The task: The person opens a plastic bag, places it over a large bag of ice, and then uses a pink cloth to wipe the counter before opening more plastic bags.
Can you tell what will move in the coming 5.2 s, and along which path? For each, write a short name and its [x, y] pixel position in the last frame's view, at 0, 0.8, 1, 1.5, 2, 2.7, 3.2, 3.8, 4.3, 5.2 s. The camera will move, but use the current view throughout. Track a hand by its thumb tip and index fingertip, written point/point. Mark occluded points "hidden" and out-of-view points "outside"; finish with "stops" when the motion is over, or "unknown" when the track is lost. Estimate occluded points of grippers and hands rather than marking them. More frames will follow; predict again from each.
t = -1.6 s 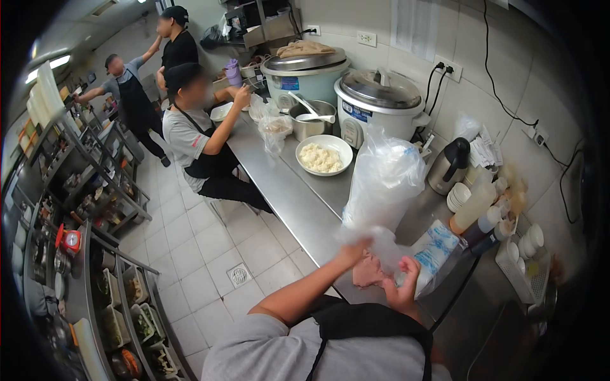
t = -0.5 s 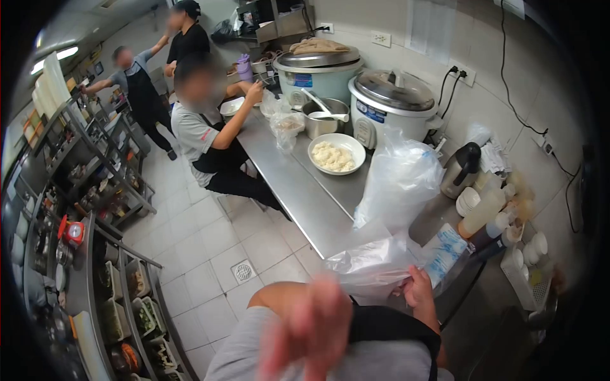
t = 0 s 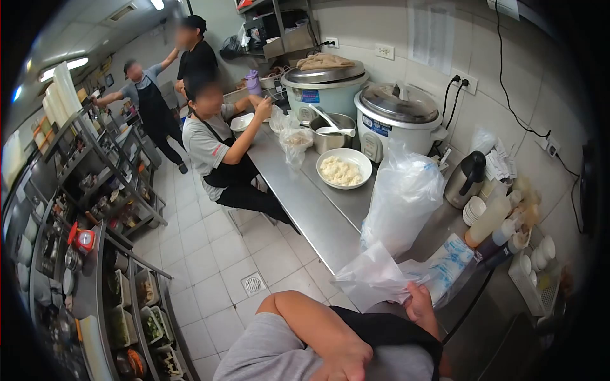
translucent plastic bag with blue print: [374, 276] [395, 271] [401, 272] [372, 248] [353, 260] [350, 250] [353, 254] [344, 262] [349, 255] [371, 274]
left hand: outside [400, 293]/[395, 287] [389, 274]/[383, 275] [322, 222]/[322, 221] [394, 281]/[395, 253] [336, 225]/[348, 227] [324, 217]/[331, 219] [303, 214]/[308, 214] [342, 247]/[345, 236] [373, 265]/[369, 261]
right hand: [408, 284]/[404, 278] [389, 298]/[389, 290] [408, 289]/[407, 279] [427, 277]/[424, 274] [405, 279]/[404, 276] [396, 283]/[386, 259] [386, 270]/[381, 268] [391, 265]/[388, 270] [385, 272]/[394, 253] [395, 273]/[394, 269]

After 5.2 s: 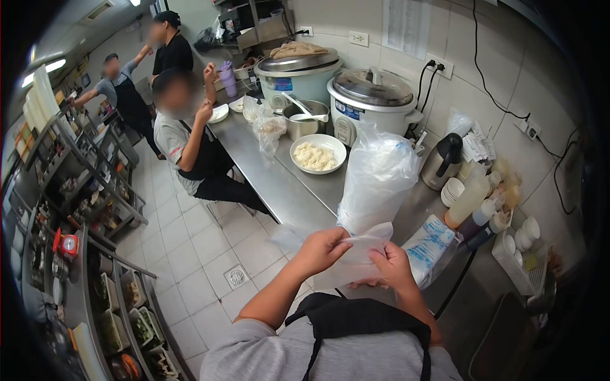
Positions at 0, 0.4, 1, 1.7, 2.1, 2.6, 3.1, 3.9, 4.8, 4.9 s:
translucent plastic bag with blue print: [348, 255] [350, 263] [350, 255] [309, 267] [333, 269] [328, 268] [320, 246] [343, 143] [381, 175] [377, 170]
left hand: [349, 246]/[345, 243] [350, 252]/[345, 246] [350, 252]/[345, 247] [353, 257]/[347, 256] [333, 234]/[328, 242] [318, 216]/[318, 224] [368, 277]/[371, 258] [370, 147]/[369, 128] [346, 175]/[358, 182] [346, 160]/[359, 164]
right hand: [372, 253]/[371, 250] [379, 255]/[381, 261] [379, 255]/[378, 258] [354, 279]/[357, 276] [380, 255]/[387, 247] [345, 285]/[342, 274] [361, 278]/[355, 277] [431, 152]/[423, 139] [397, 191]/[392, 192] [398, 187]/[393, 190]

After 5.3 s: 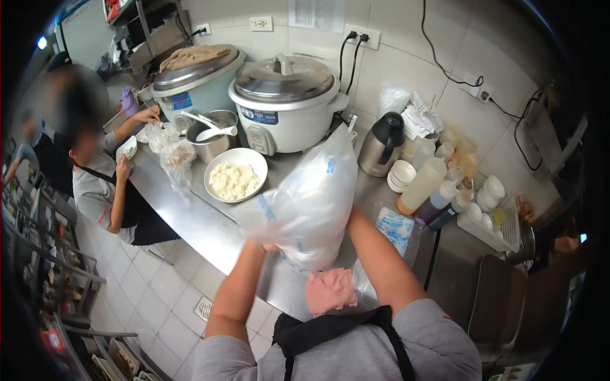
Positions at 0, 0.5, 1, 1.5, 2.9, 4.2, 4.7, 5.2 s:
translucent plastic bag with blue print: [305, 200] [315, 204] [319, 206] [299, 216] [373, 210] stops
translucent plastic bag with blue print: hidden hidden hidden hidden hidden [399, 244] [378, 233] [379, 221]
left hand: [277, 223]/[287, 213] [276, 230]/[292, 224] [295, 238]/[298, 232] [275, 186]/[290, 184] [320, 287]/[317, 274] [412, 249]/[401, 231] [360, 221]/[358, 204] [402, 265]/[389, 231]
right hand: [319, 187]/[315, 189] [350, 229]/[341, 228] [392, 175]/[401, 161] [305, 199]/[322, 187] [341, 301]/[339, 293] [464, 259]/[462, 218] [421, 219]/[411, 211] [410, 219]/[409, 211]

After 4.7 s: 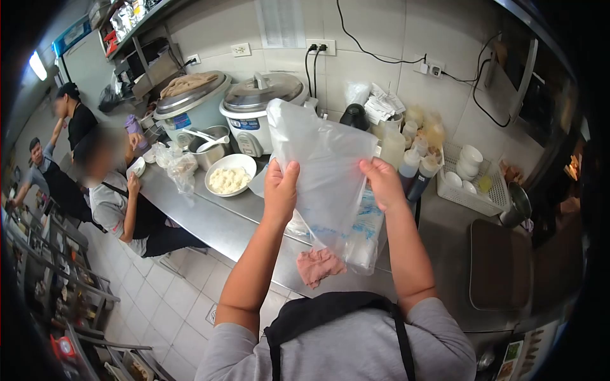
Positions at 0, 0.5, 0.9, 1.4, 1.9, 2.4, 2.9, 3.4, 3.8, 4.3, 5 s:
translucent plastic bag with blue print: [322, 176] [319, 166] [309, 190] [269, 172] [273, 244] [237, 154] [284, 155] [310, 175] [308, 174] [289, 188] [306, 179]
translucent plastic bag with blue print: hidden hidden hidden hidden [164, 183] [235, 213] [271, 227] [287, 248] [291, 246] [266, 235] [274, 231]
left hand: [298, 162]/[299, 154] [325, 180]/[303, 151] [284, 160]/[285, 155] [242, 145]/[245, 141] [281, 252]/[282, 181] [216, 173]/[235, 158] [261, 176]/[279, 169] [285, 200]/[289, 195] [282, 208]/[285, 204] [265, 198]/[271, 196] [270, 199]/[271, 202]
right hand: [360, 164]/[352, 162] [340, 159]/[344, 157] [339, 144]/[335, 144] [295, 188]/[299, 159] [309, 208]/[295, 206] [327, 79]/[318, 90] [313, 135]/[308, 144] [326, 179]/[320, 183] [324, 112]/[326, 111] [269, 154]/[283, 150] [327, 200]/[328, 193]

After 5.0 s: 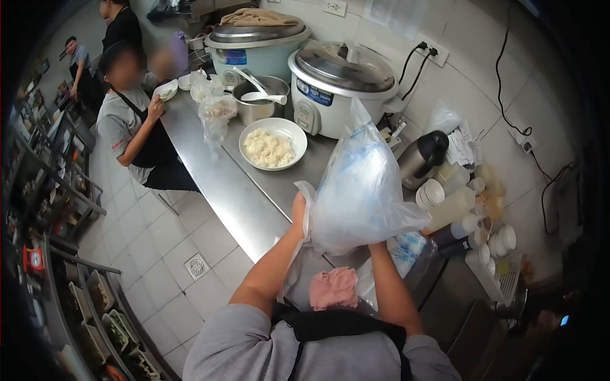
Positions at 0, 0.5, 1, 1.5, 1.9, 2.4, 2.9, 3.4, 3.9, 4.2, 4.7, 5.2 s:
translucent plastic bag with blue print: [300, 233] [272, 277] [294, 326] [316, 318] outside [374, 281] [370, 173] [377, 183] [385, 196] [390, 210] [382, 208] [359, 192]
left hand: [312, 196]/[311, 198] [315, 219]/[308, 211] [310, 243]/[289, 227] [305, 246]/[303, 258] [340, 318]/[340, 279] [302, 266]/[346, 301] [339, 190]/[358, 177] [324, 205]/[333, 202] [320, 213]/[331, 214] [328, 236]/[335, 231] [321, 226]/[331, 224] [315, 191]/[323, 198]
right hand: [369, 219]/[371, 211] [329, 279]/[332, 271] [329, 260]/[337, 265] [363, 251]/[376, 240] [323, 304]/[325, 292] [497, 180]/[484, 200] [368, 149]/[363, 157] [374, 201]/[365, 203] [382, 212]/[375, 210] [375, 230]/[372, 223] [368, 164]/[385, 152] [375, 182]/[389, 179]

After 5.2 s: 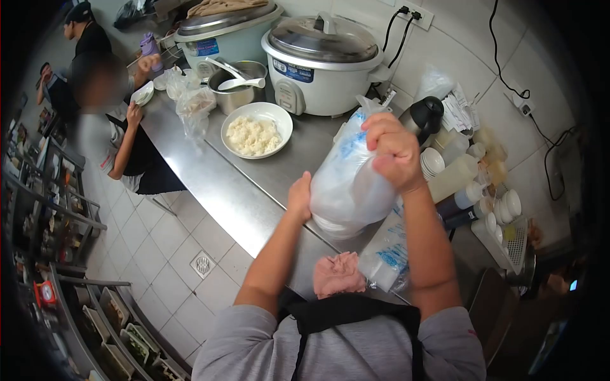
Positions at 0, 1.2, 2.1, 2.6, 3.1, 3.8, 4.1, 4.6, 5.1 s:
translucent plastic bag with blue print: [351, 176] [372, 167] [471, 256] stops
translucent plastic bag with blue print: hidden hidden hidden hidden [417, 270] [398, 239] [398, 228] [384, 227] [297, 269]
pack of blue-printed plastic bags: [391, 250] [391, 250] [413, 248] [425, 260] [440, 272] [475, 368] stops
pink cloth: [338, 274] [338, 274] [353, 282] [352, 301] stops
left hand: [306, 174]/[316, 180] [323, 180]/[321, 181] [337, 293]/[349, 275] [388, 290]/[399, 257] [406, 279]/[412, 255] [410, 237]/[415, 235] [387, 233]/[394, 237] [356, 235]/[366, 228] [257, 274]/[288, 236]
right hand: [369, 163]/[384, 156] [373, 198]/[387, 185] [373, 285]/[378, 279] [398, 278]/[398, 275] [434, 274]/[440, 279] [422, 269]/[418, 226] [447, 238]/[426, 225] [430, 229]/[428, 225] [402, 292]/[434, 269]

